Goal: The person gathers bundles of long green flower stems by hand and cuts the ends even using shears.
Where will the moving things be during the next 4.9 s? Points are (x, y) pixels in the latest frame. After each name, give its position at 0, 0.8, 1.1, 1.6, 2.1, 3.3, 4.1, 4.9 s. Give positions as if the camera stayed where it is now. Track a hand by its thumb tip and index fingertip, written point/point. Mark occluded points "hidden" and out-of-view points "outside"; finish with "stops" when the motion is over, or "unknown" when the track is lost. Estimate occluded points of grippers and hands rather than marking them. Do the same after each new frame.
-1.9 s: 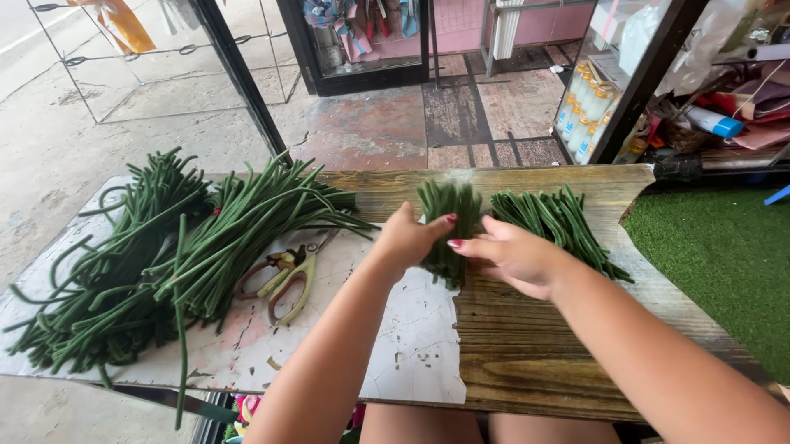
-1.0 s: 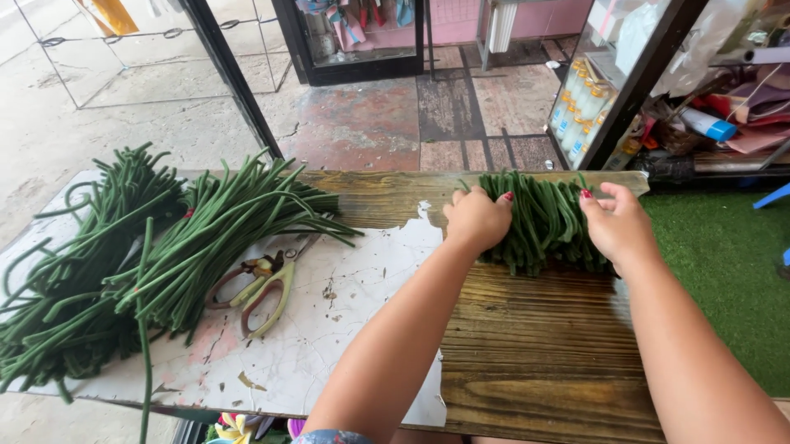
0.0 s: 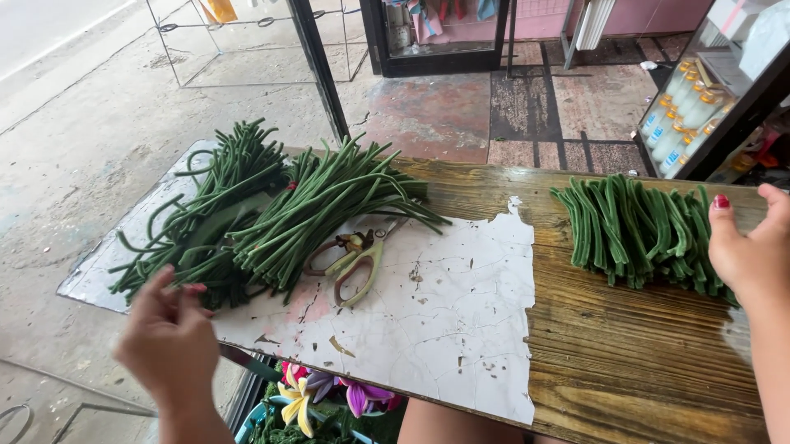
bundle of long green stems: hidden (309, 200) (283, 181) (222, 144) (222, 207) (409, 264) (540, 315) (594, 351)
left hand: (182, 293)/(172, 270) (322, 212)/(296, 205) (300, 178)/(279, 188) (246, 150)/(241, 152) (260, 219)/(253, 227) (397, 328)/(380, 336) (531, 361)/(523, 378) outside/(545, 436)
right hand: (720, 200)/(765, 188) (717, 196)/(782, 163) (435, 292)/(416, 251) (312, 292)/(301, 239) (301, 275)/(299, 227) (405, 201)/(381, 217) (688, 297)/(547, 243) (593, 273)/(610, 326)

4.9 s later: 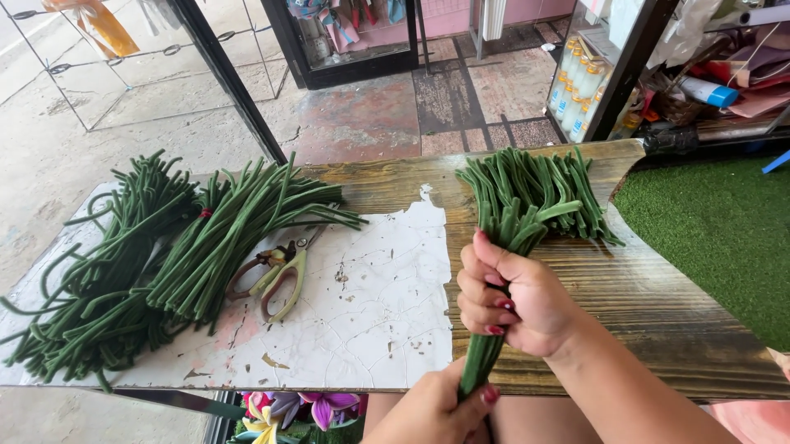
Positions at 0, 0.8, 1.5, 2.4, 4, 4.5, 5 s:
bundle of long green stems: (494, 308) (534, 328) (505, 351) (492, 367) (529, 286) (485, 320) (486, 320)
left hand: (497, 396)/(472, 397) (57, 206)/(98, 207) (478, 304)/(470, 301) (452, 313)/(455, 310) (159, 409)/(206, 385) (443, 245)/(462, 239) (439, 244)/(453, 244)
right hand: (476, 238)/(497, 283) (504, 245)/(520, 288) (479, 327)/(490, 369) (435, 361)/(486, 368) (537, 215)/(521, 243) (435, 283)/(468, 333) (450, 288)/(460, 327)

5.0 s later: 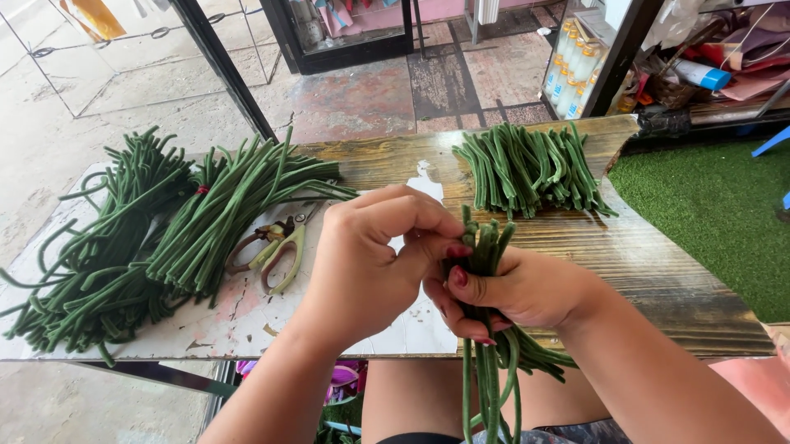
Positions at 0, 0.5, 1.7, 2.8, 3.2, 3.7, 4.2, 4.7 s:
bundle of long green stems: (488, 314) (486, 322) (404, 165) (452, 275) (423, 314) (448, 303) (427, 235) (432, 226)
shears with pale green handles: (283, 242) (283, 242) (283, 242) (283, 242) (283, 242) (283, 242) (272, 318) (378, 364)
left hand: (438, 235)/(453, 235) (451, 272)/(462, 206) unknown
right hand: (450, 281)/(460, 322) (428, 293)/(453, 323) (449, 221)/(434, 257) (445, 267)/(431, 277) (420, 367)/(399, 307) (432, 343)/(441, 345) (411, 252)/(427, 267) (416, 244)/(418, 230)

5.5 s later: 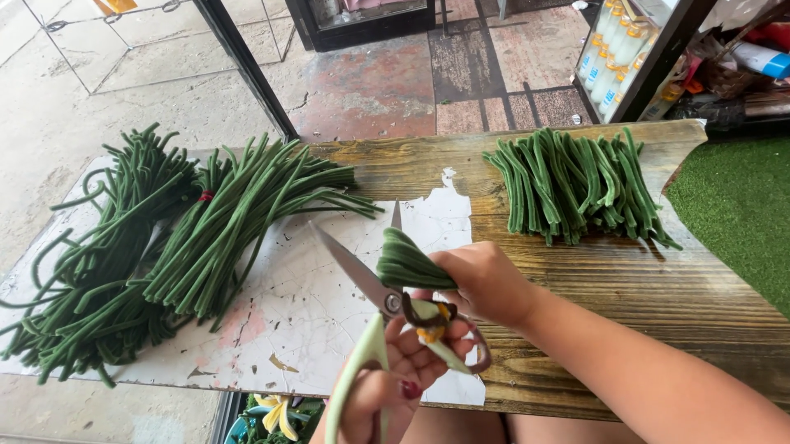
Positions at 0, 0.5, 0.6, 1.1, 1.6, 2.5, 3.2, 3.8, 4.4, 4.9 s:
bundle of long green stems: (420, 266) (438, 295) (436, 310) (433, 316) (439, 316) (462, 319) (460, 330) (508, 152) (453, 207) (519, 171)
shears with pale green handles: (393, 314) (406, 367) (400, 354) (402, 362) (406, 379) (385, 392) (364, 396) (287, 338) (283, 308) (283, 308)
left hand: (405, 389)/(433, 301) (436, 433)/(455, 363) (429, 422)/(456, 354) (440, 438)/(455, 361) (453, 442)/(468, 391) outside/(467, 377) outside/(461, 387) (338, 365)/(294, 313) (370, 242)/(344, 218) (515, 172)/(474, 147)
right hand: (424, 283)/(421, 272) (457, 276)/(427, 275) (449, 286)/(422, 288) (438, 283)/(422, 291) (444, 264)/(418, 283) (456, 267)/(452, 281) (446, 274)/(444, 292) (501, 180)/(516, 132) (521, 176)/(533, 145) (590, 139)/(618, 129)

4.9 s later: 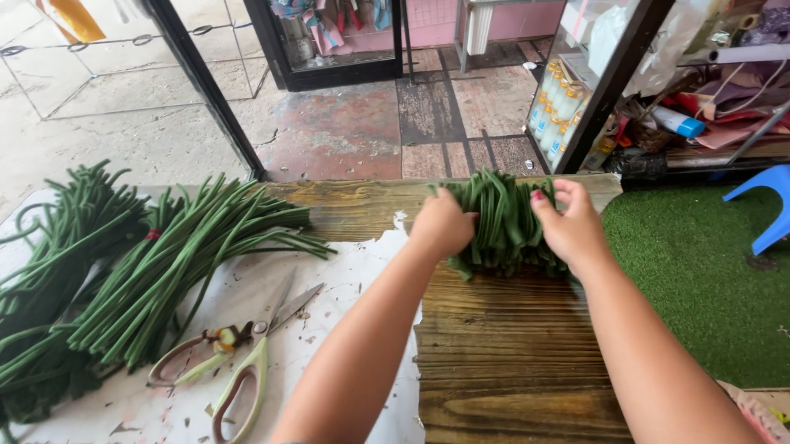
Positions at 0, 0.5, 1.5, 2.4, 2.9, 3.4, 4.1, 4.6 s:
bundle of long green stems: hidden hidden (182, 244) (108, 226) (41, 227) outside (364, 322) (477, 293)
left hand: (472, 222)/(435, 197) (446, 214)/(435, 196) (206, 248)/(161, 228) (148, 255)/(119, 237) (81, 244)/(86, 245) (7, 163)/(28, 189) (409, 362)/(381, 389) (437, 402)/(398, 382)
right hand: (536, 196)/(559, 187) (565, 192)/(579, 184) (288, 337)/(257, 281) (214, 345)/(208, 285) (206, 289)/(195, 277) (194, 344)/(193, 301) (331, 243)/(325, 273) (463, 200)/(450, 232)

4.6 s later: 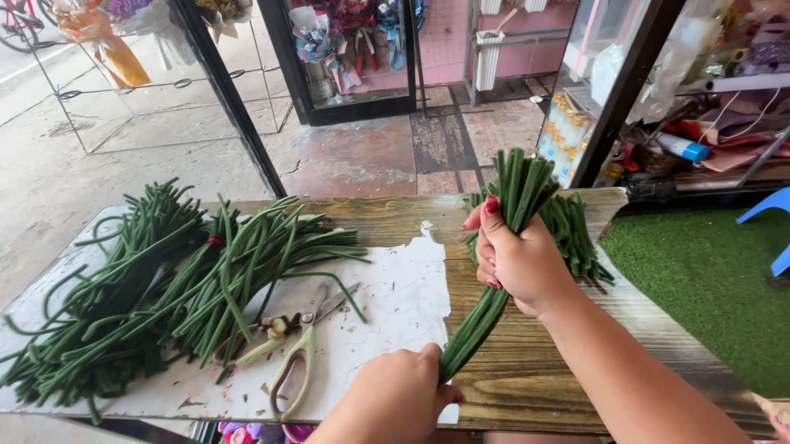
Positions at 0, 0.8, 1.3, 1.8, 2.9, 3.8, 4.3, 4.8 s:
bundle of long green stems: (496, 290) (518, 316) (522, 320) (520, 325) (517, 325) (508, 328) (510, 326) (518, 340)
left hand: (462, 395)/(425, 378) (501, 271)/(486, 232) (501, 285)/(472, 252) (503, 287)/(487, 284) (490, 283)/(509, 282) (495, 275)/(501, 282) (496, 283)/(455, 216) (483, 290)/(485, 288)
right hand: (482, 206)/(470, 235) (480, 305)/(484, 316) (477, 310)/(463, 297) (480, 327)/(476, 320) (489, 322)/(494, 334) (491, 329)/(493, 334) (482, 315)/(483, 321) (502, 364)/(492, 331)

